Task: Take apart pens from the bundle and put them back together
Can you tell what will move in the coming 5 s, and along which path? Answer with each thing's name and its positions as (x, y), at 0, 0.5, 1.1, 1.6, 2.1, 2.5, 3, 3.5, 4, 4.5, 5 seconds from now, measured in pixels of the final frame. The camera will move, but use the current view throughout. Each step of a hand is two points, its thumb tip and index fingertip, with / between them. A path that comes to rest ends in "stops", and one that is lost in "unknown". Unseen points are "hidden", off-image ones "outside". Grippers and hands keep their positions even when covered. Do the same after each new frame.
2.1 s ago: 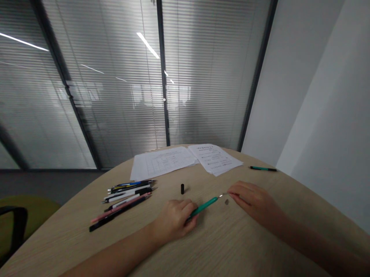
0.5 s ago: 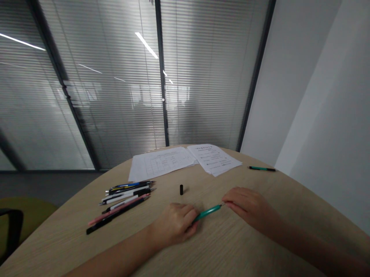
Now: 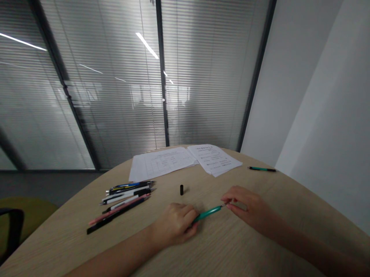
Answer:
green pen: (205, 214) (205, 213) (206, 215) (207, 216) (206, 214) (203, 212) (203, 207) (203, 208) (204, 210) (206, 216) (209, 228)
black rubber grip sleeve: (182, 189) (182, 189) (182, 189) (182, 189) (182, 189) (182, 189) (207, 182) (229, 194) (224, 201) (225, 211) (221, 225)
left hand: (197, 221)/(197, 221) (197, 221)/(198, 221) (198, 222)/(199, 221) (198, 222)/(198, 222) (197, 222)/(196, 221) (194, 218)/(197, 215) (194, 216)/(197, 214) (194, 216)/(196, 214) (197, 216)/(199, 214) (199, 221)/(202, 216) (202, 233)/(208, 225)
right hand: (230, 203)/(223, 204) (230, 202)/(223, 203) (226, 208)/(219, 205) (227, 209)/(223, 213) (230, 201)/(221, 191) (187, 191)/(179, 182) (206, 182)/(203, 183) (226, 194)/(224, 194) (223, 204)/(219, 200) (224, 213)/(217, 213) (218, 231)/(209, 225)

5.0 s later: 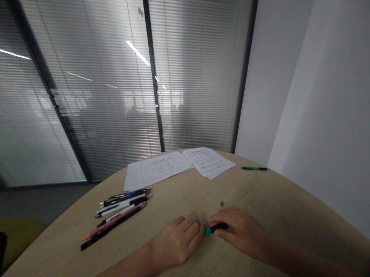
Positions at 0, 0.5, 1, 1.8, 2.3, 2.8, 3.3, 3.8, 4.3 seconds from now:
green pen: (207, 231) (195, 206) (196, 208) (198, 211) (199, 214) (200, 218) (200, 222) (201, 219) (197, 211)
black rubber grip sleeve: (218, 227) (203, 199) (206, 205) (207, 208) (209, 212) (210, 217) (209, 223) (210, 218) (205, 209)
small metal pen tip cone: (222, 204) (222, 204) (222, 200) (219, 205) (220, 209) hidden hidden hidden (215, 206)
left hand: (200, 237)/(205, 228) (191, 213)/(194, 210) (191, 213)/(194, 211) (192, 217)/(196, 215) (193, 218)/(196, 219) (194, 221)/(197, 221) (195, 221)/(196, 225) (198, 219)/(200, 217) (194, 214)/(196, 213)
right hand: (216, 233)/(206, 228) (223, 203)/(218, 199) (219, 202)/(217, 199) (221, 207)/(216, 205) (220, 211)/(218, 211) (219, 213)/(222, 223) (215, 215)/(222, 235) (216, 211)/(221, 230) (217, 210)/(214, 207)

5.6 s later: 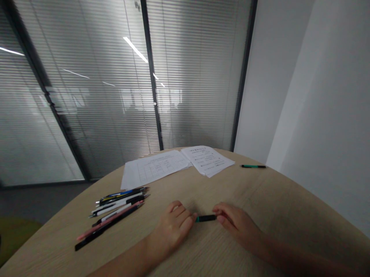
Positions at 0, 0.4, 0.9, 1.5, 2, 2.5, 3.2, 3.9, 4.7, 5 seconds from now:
green pen: (198, 219) (198, 221) (198, 220) (200, 213) (198, 217) (203, 190) (235, 186) (236, 188) (234, 189) (223, 181)
black rubber grip sleeve: (207, 218) (207, 220) (206, 218) (213, 207) (209, 210) (212, 194) (230, 200) (232, 204) (231, 206) hidden
left hand: (194, 218)/(196, 221) (194, 220)/(196, 222) (192, 220)/(197, 220) (193, 216)/(197, 213) (193, 218)/(197, 216) (185, 210)/(187, 198) (187, 218)/(191, 205) (188, 213)/(191, 207) (190, 217)/(193, 214) (190, 217)/(193, 215)
right hand: (217, 218)/(213, 218) (216, 217)/(218, 226) (217, 219)/(216, 222) (220, 203)/(222, 213) (215, 216)/(204, 200) (205, 194)/(198, 191) (235, 158)/(239, 177) (235, 160)/(242, 180) (233, 160)/(235, 182) (221, 175)/(220, 182)

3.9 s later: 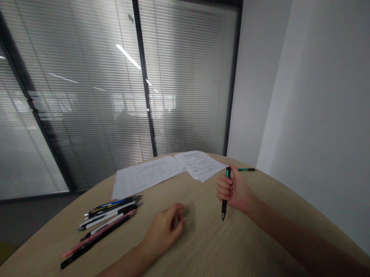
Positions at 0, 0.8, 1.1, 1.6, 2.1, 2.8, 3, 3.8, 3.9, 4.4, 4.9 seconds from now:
green pen: (226, 192) (224, 193) (215, 185) (241, 171) (242, 174) (241, 172) (241, 172) (245, 171) stops
left hand: (182, 220)/(185, 213) (184, 224)/(188, 220) (184, 223)/(187, 221) (184, 225)/(187, 223) (184, 225)/(187, 227) (184, 226)/(187, 229) (185, 226)/(188, 229) (185, 225)/(188, 229) (185, 226)/(187, 229) (146, 207)/(145, 208) (128, 222)/(129, 217)
right hand: (226, 164)/(232, 183) (224, 165)/(227, 186) (213, 180)/(213, 186) (244, 173)/(237, 172) (245, 171)/(239, 171) (249, 172)/(246, 174) (249, 172)/(246, 173) (236, 171)/(234, 169) (228, 175)/(225, 173) (216, 198)/(211, 192) (216, 197)/(210, 193)

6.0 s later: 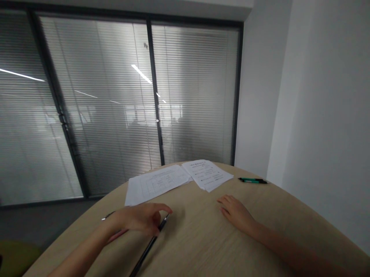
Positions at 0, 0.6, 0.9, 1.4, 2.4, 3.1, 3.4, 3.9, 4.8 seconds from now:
black pen: (149, 247) (201, 217) (198, 216) (200, 235) (202, 238) (199, 213) (200, 215) (200, 212) (201, 210)
left hand: (153, 236)/(171, 217) (192, 214)/(188, 213) (193, 221)/(188, 221) (199, 223)/(200, 223) (202, 251)/(207, 245) (190, 223)/(188, 228) (191, 222)/(187, 234) (190, 220)/(189, 231) (189, 214)/(186, 222)
right hand: (223, 208)/(217, 203) (220, 206)/(217, 207) (218, 206)/(219, 222) (208, 255)/(208, 262) (208, 230)/(217, 245) (218, 204)/(223, 219) stops

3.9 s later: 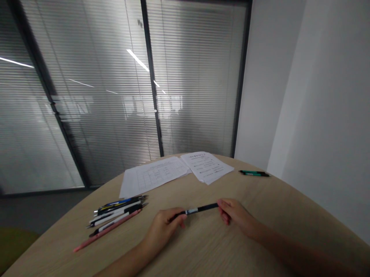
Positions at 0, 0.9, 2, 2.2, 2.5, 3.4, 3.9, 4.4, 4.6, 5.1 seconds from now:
black pen: (196, 210) (198, 208) (197, 210) (198, 210) (198, 210) (194, 210) (188, 199) (194, 205) (200, 218) (201, 228)
left hand: (186, 214)/(186, 225) (185, 208)/(183, 215) (184, 205)/(183, 216) (189, 219)/(184, 210) (187, 208)/(183, 225) (184, 205)/(183, 221) (178, 199)/(177, 211) (182, 203)/(179, 214) (187, 212)/(184, 221) (191, 235)/(191, 237)
right hand: (217, 199)/(221, 216) (218, 198)/(222, 215) (217, 199)/(218, 216) (217, 199)/(219, 216) (217, 199)/(219, 216) (217, 199)/(218, 214) (219, 197)/(218, 204) (218, 203)/(215, 199) stops

